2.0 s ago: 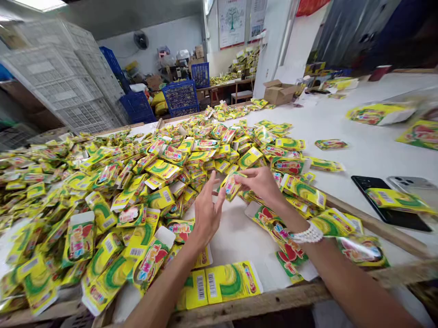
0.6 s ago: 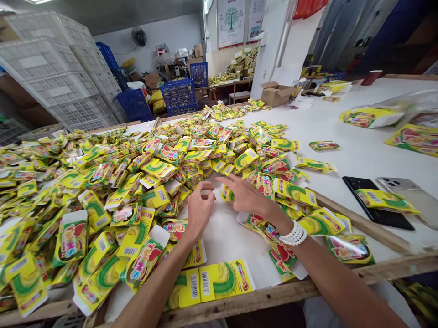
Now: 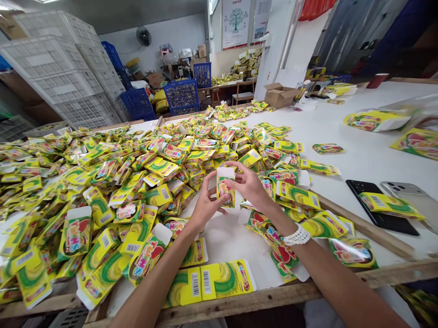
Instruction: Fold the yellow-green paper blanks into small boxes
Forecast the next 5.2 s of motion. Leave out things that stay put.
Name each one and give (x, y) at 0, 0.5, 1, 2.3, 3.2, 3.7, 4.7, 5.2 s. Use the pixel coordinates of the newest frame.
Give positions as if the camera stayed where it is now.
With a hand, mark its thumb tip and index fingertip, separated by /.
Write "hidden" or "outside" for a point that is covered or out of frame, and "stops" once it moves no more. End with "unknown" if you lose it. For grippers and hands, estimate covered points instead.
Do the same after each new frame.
yellow-green paper box: (225, 187) (223, 188) (230, 196) (221, 198) (220, 197) (218, 198) (222, 196) (223, 198)
left hand: (234, 193)/(216, 173) (231, 190)/(216, 174) (235, 197)/(223, 179) (224, 188)/(221, 178) (221, 181)/(218, 179) (218, 180)/(218, 180) (228, 188)/(222, 177) (228, 189)/(223, 182)
right hand: (222, 182)/(224, 164) (223, 180)/(221, 175) (231, 169)/(230, 177) (224, 184)/(219, 181) (220, 180)/(219, 179) (219, 185)/(217, 181) (223, 182)/(219, 179) (223, 183)/(220, 180)

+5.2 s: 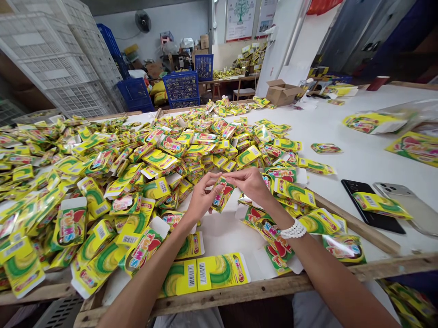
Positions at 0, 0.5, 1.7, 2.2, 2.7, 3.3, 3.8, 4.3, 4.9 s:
yellow-green paper box: hidden hidden (246, 181) (235, 171) (222, 182) (213, 184) (216, 188) (220, 184) (219, 188)
left hand: (227, 184)/(222, 177) (221, 178)/(213, 178) (206, 184)/(209, 182) (211, 180)/(211, 181) (220, 177)/(210, 170) (223, 181)/(217, 172) (220, 176)/(214, 174) (224, 179)/(209, 168) (220, 182)/(209, 175)
right hand: (222, 178)/(220, 175) (220, 179)/(216, 171) (248, 177)/(242, 168) (247, 172)/(230, 172) (222, 175)/(222, 157) (220, 176)/(217, 168) (214, 182)/(210, 170) (220, 179)/(220, 169) (220, 182)/(218, 173)

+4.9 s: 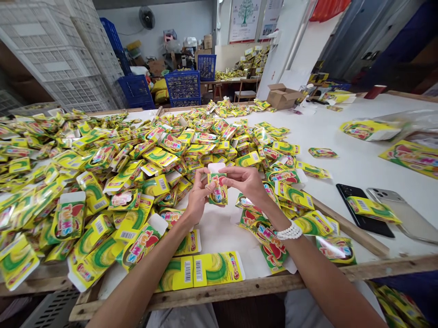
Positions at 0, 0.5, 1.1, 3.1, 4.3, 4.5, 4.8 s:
yellow-green paper box: (218, 187) (219, 187) (220, 190) (208, 189) hidden hidden hidden
left hand: (219, 181)/(208, 174) (224, 183)/(214, 175) (224, 186)/(214, 170) (211, 181)/(204, 172) (204, 187)/(203, 178) (203, 183)/(200, 176) (209, 172)/(213, 174)
right hand: (219, 181)/(218, 172) (223, 173)/(221, 163) (222, 172)/(221, 173) (211, 187)/(209, 172) (204, 176)/(201, 145) (206, 167)/(205, 145) (232, 152)/(237, 156)

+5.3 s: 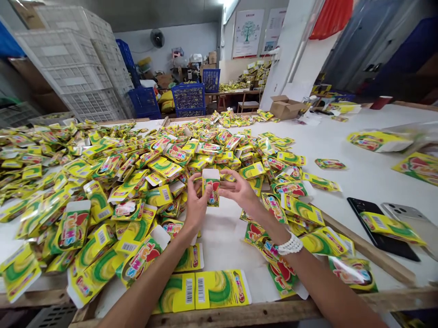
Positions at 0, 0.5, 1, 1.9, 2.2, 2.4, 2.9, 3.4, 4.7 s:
yellow-green paper box: (211, 188) (218, 189) (217, 191) (222, 200) (221, 201) (220, 201) (217, 202) (219, 198) (221, 200)
left hand: (214, 183)/(202, 176) (217, 185)/(206, 175) (219, 188)/(212, 182) (224, 195)/(212, 182) (222, 195)/(211, 183) (222, 194)/(209, 184) (217, 197)/(209, 185) (219, 210)/(219, 190) (217, 212)/(220, 197)
right hand: (216, 189)/(219, 175) (217, 185)/(221, 177) (217, 188)/(221, 182) (223, 184)/(220, 183) (221, 185)/(219, 184) (221, 185)/(218, 185) (220, 190)/(216, 187) (221, 188)/(217, 186) (220, 191)/(218, 192)

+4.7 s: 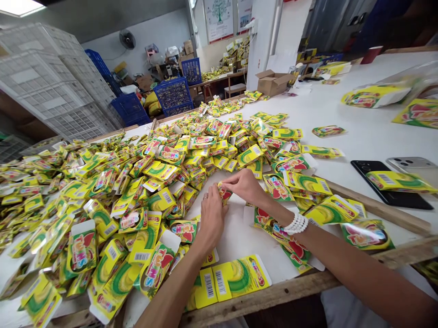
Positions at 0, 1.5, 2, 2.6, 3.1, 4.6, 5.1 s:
left hand: (222, 205)/(223, 189) (222, 202)/(220, 182) (228, 195)/(220, 176) (213, 184)/(204, 173) (206, 183)/(189, 161) (222, 181)/(204, 173) (223, 181)/(211, 171)
right hand: (221, 183)/(219, 185) (221, 191)/(214, 183) (220, 185)/(218, 183) (264, 153)/(249, 135) (226, 183)/(220, 175) (222, 174)/(222, 166) (221, 175)/(220, 166)

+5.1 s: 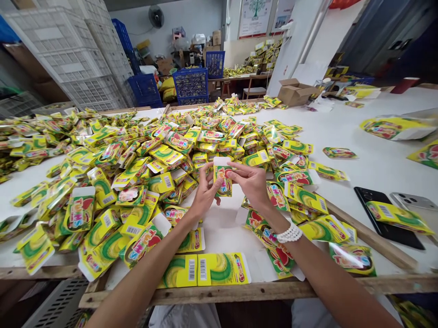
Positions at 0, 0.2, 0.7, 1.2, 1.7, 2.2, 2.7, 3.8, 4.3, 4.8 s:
yellow-green paper box: (222, 179) (224, 181) (223, 183) (229, 191) (225, 191) (225, 194) (222, 195) hidden hidden hidden
left hand: (226, 177)/(215, 165) (226, 177)/(217, 166) (227, 178)/(218, 173) (233, 188)/(222, 174) (228, 186)/(217, 174) (227, 187)/(216, 176) (223, 187)/(215, 177) (208, 184)/(201, 166) (208, 189)/(206, 166) (223, 184)/(221, 177)
right hand: (225, 171)/(225, 163) (225, 172)/(225, 167) (224, 174)/(225, 162) (232, 166)/(232, 169) (227, 176)/(225, 175) (227, 181)/(222, 177) (220, 187)/(215, 179) (255, 161)/(254, 153) (230, 174)/(229, 170) (235, 169)/(236, 170)

